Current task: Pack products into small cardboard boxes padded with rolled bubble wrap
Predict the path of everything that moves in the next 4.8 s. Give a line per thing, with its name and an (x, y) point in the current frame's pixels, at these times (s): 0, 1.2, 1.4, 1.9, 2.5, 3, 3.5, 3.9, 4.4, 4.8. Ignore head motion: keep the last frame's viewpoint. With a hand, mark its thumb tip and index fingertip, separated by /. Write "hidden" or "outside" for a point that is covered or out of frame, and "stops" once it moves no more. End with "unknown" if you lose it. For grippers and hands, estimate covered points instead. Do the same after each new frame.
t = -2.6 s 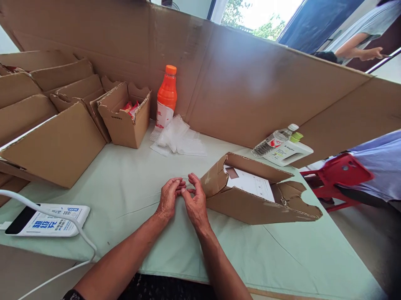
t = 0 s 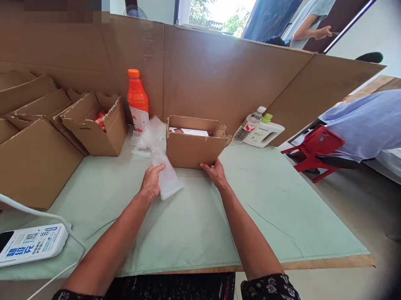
bubble wrap strip: (166, 176) (180, 208) (178, 207) (180, 203) (183, 208) (180, 212) (177, 218) stops
left hand: (167, 165)/(164, 164) (170, 191)/(169, 186) (170, 192)/(165, 182) (169, 193)/(169, 192) (169, 207)/(171, 198) (171, 227)/(170, 211) (165, 241)/(165, 218) (165, 239)/(165, 218) (166, 241)/(169, 223) (168, 242)/(171, 224)
right hand: (202, 163)/(207, 156) (190, 196)/(187, 189) (190, 196)/(190, 193) (199, 194)/(199, 194) (200, 211)/(199, 209) (195, 221)/(193, 214) (188, 233)/(184, 218) (188, 233)/(185, 220) (192, 259)/(190, 241) (190, 255)/(184, 245)

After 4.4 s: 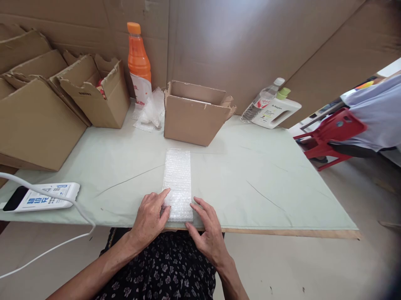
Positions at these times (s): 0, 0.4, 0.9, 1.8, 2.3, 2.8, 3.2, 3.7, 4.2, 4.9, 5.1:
left hand: (167, 204)/(170, 189) (168, 204)/(172, 190) (170, 207)/(172, 195) (172, 210)/(175, 201) (169, 207)/(173, 201) (170, 205)/(174, 202) (170, 204)/(174, 201) (169, 204)/(174, 201) (170, 204)/(175, 201) (170, 205)/(175, 202) (173, 213)/(176, 201)
right hand: (190, 219)/(189, 204) (188, 216)/(183, 208) (190, 216)/(183, 210) (187, 214)/(184, 209) (187, 215)/(183, 210) (188, 214)/(184, 208) (188, 213)/(184, 207) (188, 213)/(183, 207) (187, 213)/(183, 207) (188, 212)/(184, 208) (191, 211)/(187, 207)

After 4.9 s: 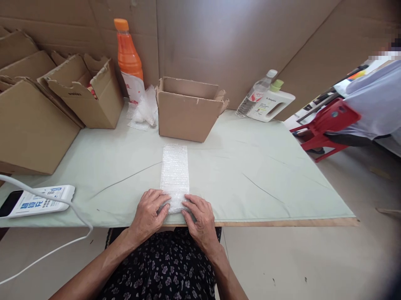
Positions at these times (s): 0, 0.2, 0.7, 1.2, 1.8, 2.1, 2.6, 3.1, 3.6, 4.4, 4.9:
open cardboard box with white product carton: (189, 111) (189, 111) (189, 111) (189, 111) (189, 111) (189, 111) (189, 111) (189, 111) (193, 109) (190, 126) (192, 126)
bubble wrap strip: (175, 179) (177, 178) (175, 173) (177, 179) (175, 178) (174, 189) (170, 188) (190, 186) (222, 155) (221, 120) (220, 121)
left hand: (167, 203)/(172, 199) (171, 210)/(173, 198) (166, 189)/(165, 179) (165, 189)/(167, 179) (168, 191)/(172, 183) (166, 195)/(169, 183) (161, 190)/(152, 173) (176, 171)/(173, 150) (172, 110)/(180, 110) (175, 146)/(189, 146) (174, 145)/(186, 145)
right hand: (185, 209)/(181, 204) (189, 207)/(184, 203) (182, 200)/(178, 192) (182, 200)/(181, 186) (182, 202)/(182, 187) (183, 202)/(181, 192) (182, 197)/(178, 189) (193, 193)/(188, 189) (228, 162)/(227, 158) (235, 107)/(233, 116) (225, 107)/(222, 112)

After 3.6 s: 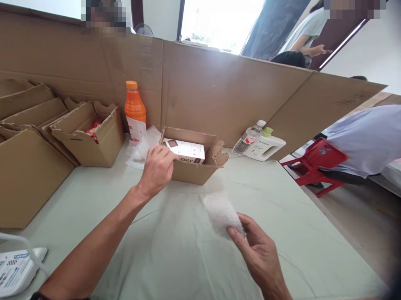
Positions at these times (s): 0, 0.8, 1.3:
open cardboard box with white product carton: (190, 158) (187, 181) (189, 181)
bubble wrap strip: (222, 213) (218, 173) (217, 171)
left hand: (169, 159)/(177, 160) (169, 209)/(186, 212) (169, 207)/(183, 210)
right hand: (229, 225)/(227, 218) (231, 163)/(229, 170) (221, 159)/(219, 163)

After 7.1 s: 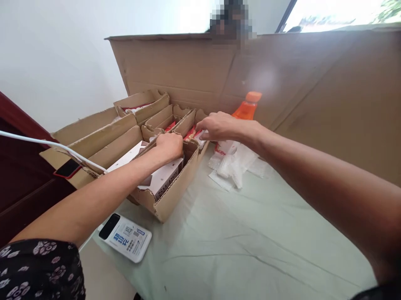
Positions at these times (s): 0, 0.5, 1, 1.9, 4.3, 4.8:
bubble wrap strip: hidden (179, 136) (229, 166) hidden hidden hidden
small bubble wrap roll: (200, 137) (203, 133) (258, 179) hidden hidden hidden
small bubble wrap roll: hidden hidden hidden hidden (220, 100) (264, 194)
large bubble wrap sheet: hidden hidden hidden (97, 131) hidden (273, 119)
left hand: (181, 152)/(178, 144) (168, 127)/(166, 130) (177, 122)/(180, 121) (157, 141)/(155, 146) unknown
right hand: (204, 136)/(200, 136) (213, 125)/(212, 127) (268, 134)/(263, 132) unknown

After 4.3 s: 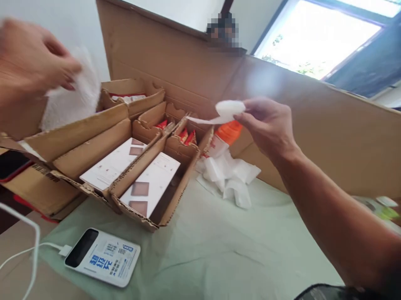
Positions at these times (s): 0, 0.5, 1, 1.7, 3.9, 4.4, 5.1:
open cardboard box with white product carton: (157, 183) (157, 183) (157, 183) (157, 183) (278, 234) (279, 234) (265, 227)
small bubble wrap roll: (228, 110) (241, 196) (241, 196) (241, 196) hidden hidden hidden
large bubble wrap sheet: hidden (344, 160) (246, 169) (247, 178) (237, 176) stops
small bubble wrap piece: hidden hidden hidden hidden (260, 178) (260, 178) (324, 240)
right hand: (234, 114)/(233, 111) (256, 190)/(250, 183) (256, 214)/(251, 207) (254, 212)/(248, 208) unknown

